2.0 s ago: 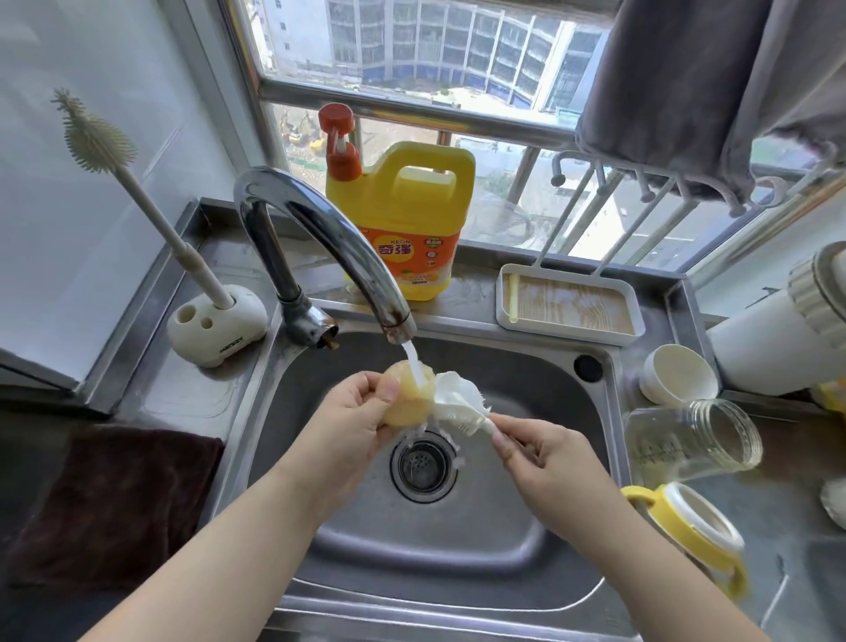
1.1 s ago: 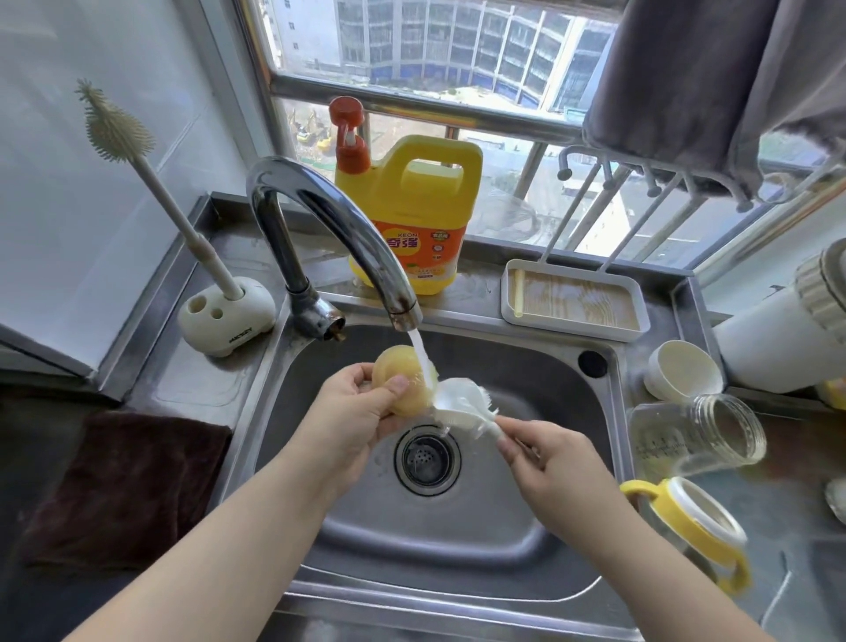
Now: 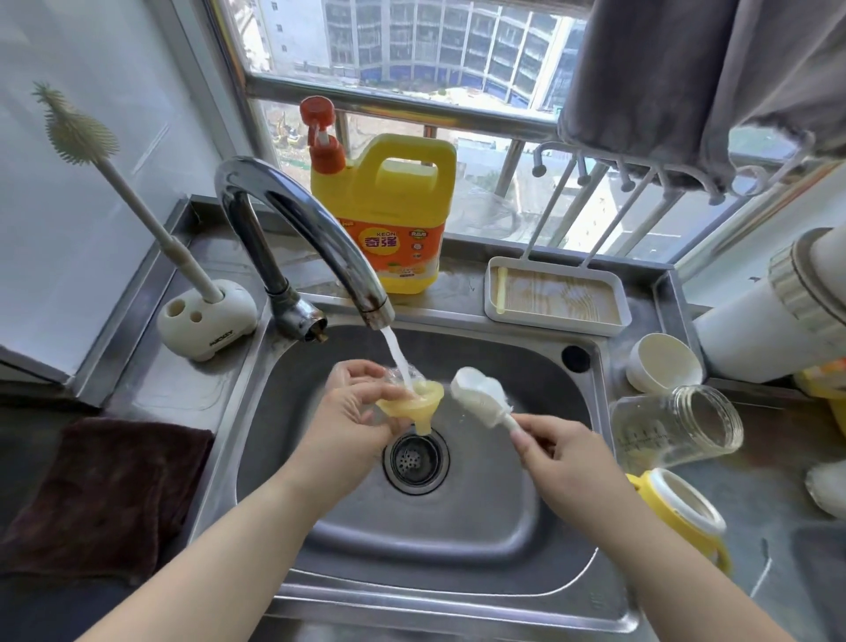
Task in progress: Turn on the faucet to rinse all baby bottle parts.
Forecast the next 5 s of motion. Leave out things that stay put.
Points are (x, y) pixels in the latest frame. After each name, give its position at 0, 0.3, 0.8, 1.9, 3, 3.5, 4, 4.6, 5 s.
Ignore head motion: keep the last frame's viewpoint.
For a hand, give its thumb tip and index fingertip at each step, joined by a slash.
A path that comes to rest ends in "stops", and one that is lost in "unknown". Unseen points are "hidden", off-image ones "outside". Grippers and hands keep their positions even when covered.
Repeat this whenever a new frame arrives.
yellow baby bottle nipple: (415, 401) (424, 419) (404, 435) (548, 430) (546, 303) stops
white long-handled bottle brush: (488, 402) (459, 367) (427, 409) (572, 375) (637, 290) (717, 310) (815, 427) (763, 403) (491, 388)
clear glass baby bottle: (674, 428) (674, 428) (674, 428) (674, 428) (674, 428) (674, 428) (684, 418) (651, 422) (416, 432)
left hand: (411, 422)/(415, 400) (421, 441)/(430, 423) (398, 430)/(406, 403) (546, 424)/(544, 404) (549, 293)/(521, 291) (611, 344)/(601, 329) (711, 462)/(690, 377) (685, 474)/(673, 380) (445, 436)/(418, 401)
right hand: (508, 429)/(491, 432) (437, 403)/(437, 425) (459, 415)/(447, 430) (557, 423)/(559, 430) (659, 308)/(645, 334) (734, 336)/(721, 352) (835, 467)/(810, 463) (797, 442)/(789, 428) (526, 423)/(510, 422)

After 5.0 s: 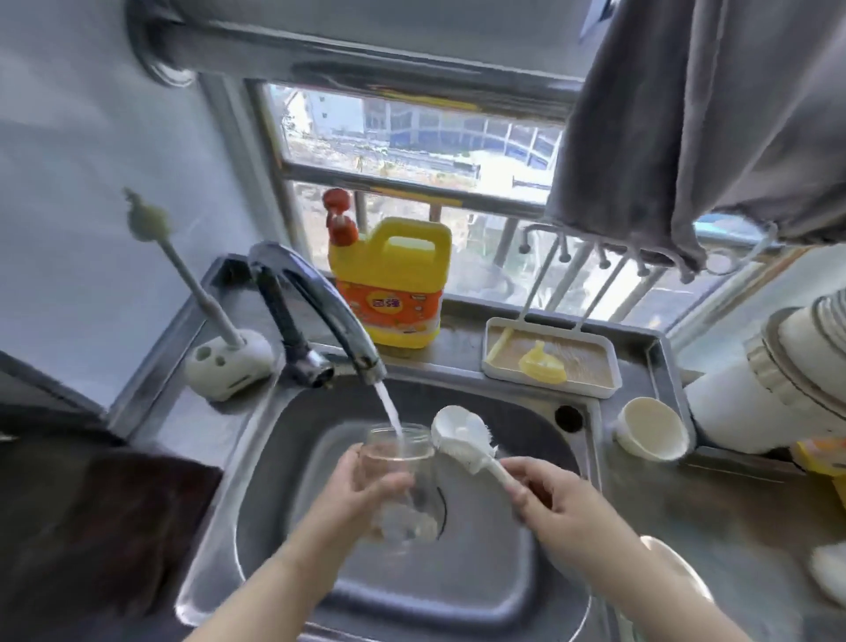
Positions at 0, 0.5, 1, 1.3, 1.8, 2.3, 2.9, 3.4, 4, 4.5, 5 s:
white long-handled bottle brush: (469, 443) (430, 452) (403, 425) (401, 423) (445, 436) (445, 428) (435, 439) (447, 455) (435, 447) (436, 459) (402, 451)
clear glass baby bottle: (400, 482) (376, 466) (374, 468) (383, 477) (380, 457) (382, 456) (380, 443) (380, 456) (368, 440) (367, 448) (355, 442)
left hand: (423, 487)/(405, 451) (401, 487)/(407, 451) (401, 486)/(379, 421) (409, 491)/(381, 426) (375, 468)/(386, 438) (387, 466)/(395, 435) (374, 442)/(396, 437) (381, 457)/(397, 440) (357, 445)/(386, 431) (372, 448)/(390, 427) (353, 441)/(381, 429)
right hand: (501, 479)/(485, 477) (456, 485)/(437, 465) (432, 452)/(416, 431) (433, 452)/(419, 437) (470, 469)/(451, 457) (471, 461)/(450, 438) (464, 468)/(441, 461) (472, 479)/(454, 451) (461, 475)/(443, 446) (464, 480)/(442, 466) (436, 478)/(422, 469)

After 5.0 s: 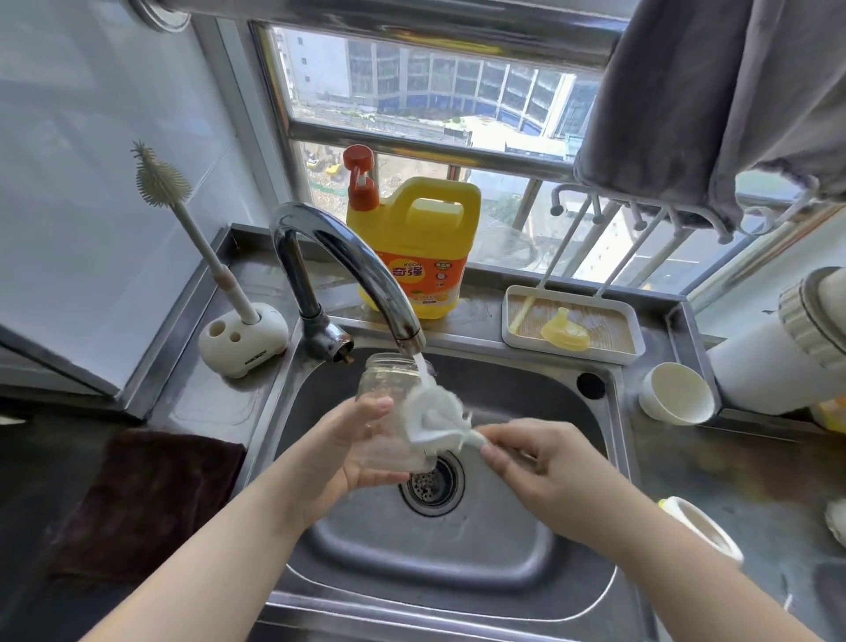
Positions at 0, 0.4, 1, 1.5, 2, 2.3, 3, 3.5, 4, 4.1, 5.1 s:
white long-handled bottle brush: (443, 422) (478, 414) (452, 407) (473, 422) (483, 421) (478, 413) (464, 427) (480, 400) (483, 428) (475, 417) (469, 411)
clear glass baby bottle: (394, 414) (407, 419) (407, 419) (406, 408) (407, 406) (417, 407) (403, 405) (423, 397) (416, 414) (415, 413) (422, 445)
left hand: (398, 413)/(416, 400) (401, 413)/(420, 404) (411, 409)/(424, 402) (418, 413)/(426, 397) (394, 395)/(413, 369) (424, 423)/(409, 360) (397, 408)/(399, 356) (437, 427)/(426, 379) (425, 442)/(397, 353) (425, 443)/(391, 350) (447, 517)/(404, 382)
right hand: (481, 448)/(463, 440) (506, 440)/(489, 436) (491, 439)/(472, 427) (505, 452)/(483, 442) (509, 450)/(488, 441) (506, 445)/(482, 443) (497, 449)/(475, 430) (508, 437)/(482, 423) (516, 455)/(497, 420) (511, 449)/(496, 413) (465, 485)/(463, 453)

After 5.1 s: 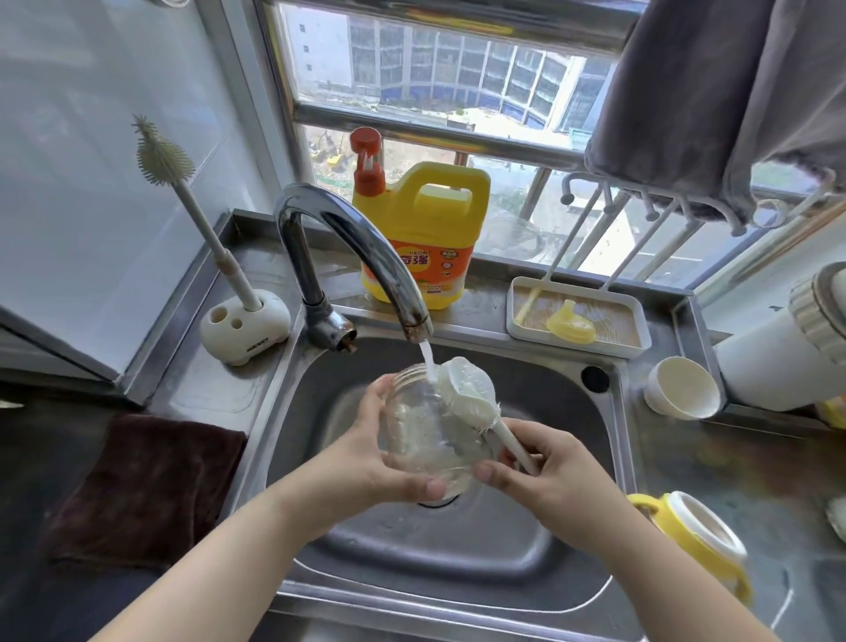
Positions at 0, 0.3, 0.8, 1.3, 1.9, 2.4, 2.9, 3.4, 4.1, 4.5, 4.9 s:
white long-handled bottle brush: (476, 401) (471, 396) (479, 398) (473, 414) (483, 395) (469, 388) (450, 391) (456, 384) (465, 388) (478, 404) (468, 362)
clear glass baby bottle: (428, 434) (428, 435) (424, 421) (414, 410) (429, 411) (435, 419) (427, 429) (422, 407) (416, 423) (417, 429) (422, 432)
left hand: (454, 506)/(409, 371) (437, 499)/(407, 364) (434, 414)/(405, 407) (425, 400)/(407, 417) (436, 408)/(423, 417) (437, 419)/(432, 379) (416, 414)/(421, 393) (416, 402)/(407, 376) (427, 432)/(400, 358) (441, 439)/(422, 391) (447, 484)/(427, 388)
right hand: (471, 475)/(469, 443) (461, 456)/(461, 445) (508, 416)/(504, 429) (503, 409)/(499, 417) (511, 405)/(509, 418) (486, 415)/(466, 411) (473, 411)/(458, 436) (489, 398)/(483, 417) (447, 424)/(447, 430) (448, 473)/(449, 452) (454, 404)/(453, 423)

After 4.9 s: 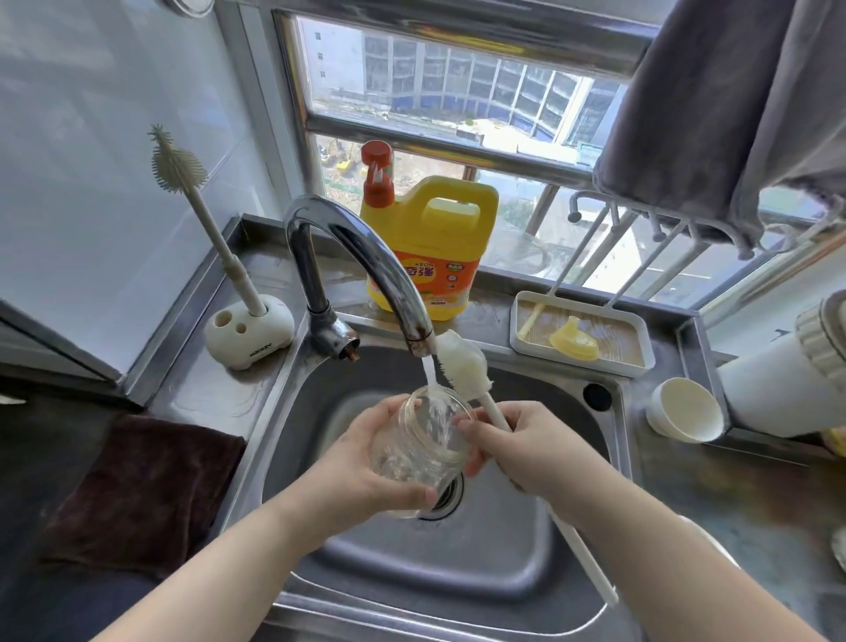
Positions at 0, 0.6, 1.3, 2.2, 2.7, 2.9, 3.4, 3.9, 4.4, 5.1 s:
white long-handled bottle brush: (471, 377) (472, 387) (454, 432) (427, 418) (467, 423) (463, 433) (464, 420) (469, 415) (480, 402) (437, 427)
clear glass baby bottle: (422, 446) (414, 436) (409, 434) (386, 405) (415, 423) (416, 414) (429, 415) (411, 400) (412, 405) (384, 406)
left hand: (445, 501)/(428, 401) (428, 432)/(379, 408) (425, 428)/(366, 381) (410, 407)/(375, 356) (439, 417)/(393, 373) (446, 409)/(396, 362) (438, 412)/(408, 354) (421, 405)/(400, 353) (422, 416)/(394, 356) (392, 412)/(366, 355)
right hand: (455, 419)/(453, 438) (465, 434)/(449, 438) (486, 430)/(480, 436) (460, 435)/(461, 450) (499, 413)/(511, 420) (486, 423)/(501, 435) (485, 424)/(504, 443) (509, 418)/(505, 423) (528, 401)/(523, 406) (471, 426)/(467, 432)

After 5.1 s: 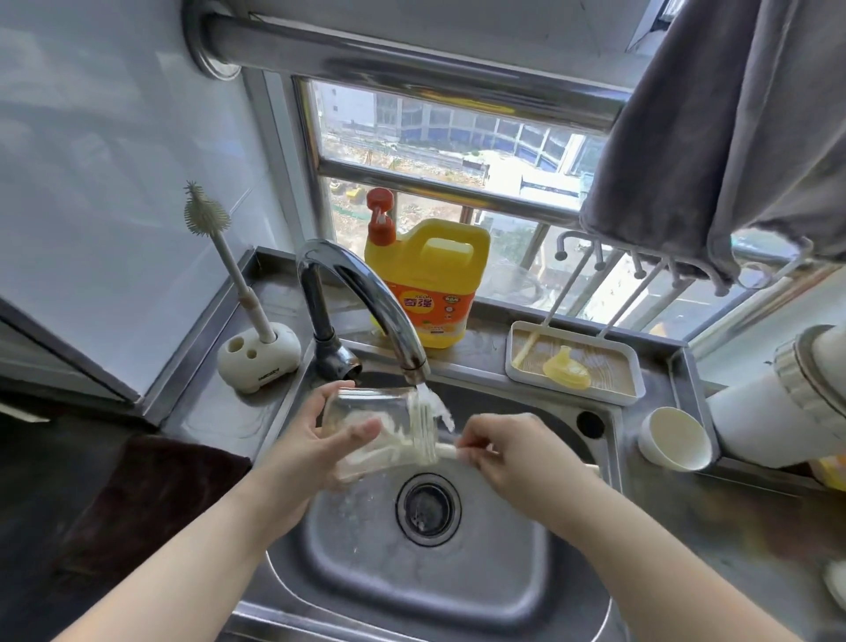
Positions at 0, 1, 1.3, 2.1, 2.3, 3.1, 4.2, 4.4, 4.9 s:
white long-handled bottle brush: (431, 450) (426, 420) (425, 419) (434, 442) (451, 447) (433, 439) (442, 412) (444, 430) (421, 455)
clear glass baby bottle: (381, 429) (371, 425) (380, 425) (397, 436) (394, 438) (400, 437) (377, 425) (384, 435) (385, 452)
left hand: (387, 434)/(366, 381) (366, 425)/(357, 381) (373, 428)/(365, 382) (389, 434)/(393, 415) (377, 472)/(381, 397) (392, 443)/(385, 392) (362, 421)/(378, 399) (367, 444)/(377, 403) (363, 414)/(385, 454)
right hand: (462, 449)/(459, 455) (460, 416)/(454, 421) (460, 416)/(455, 424) (465, 447)/(463, 457) (490, 445)/(492, 457) (465, 441)/(464, 450) (478, 407)/(473, 413) (478, 425)/(474, 434) (447, 451)/(444, 453)

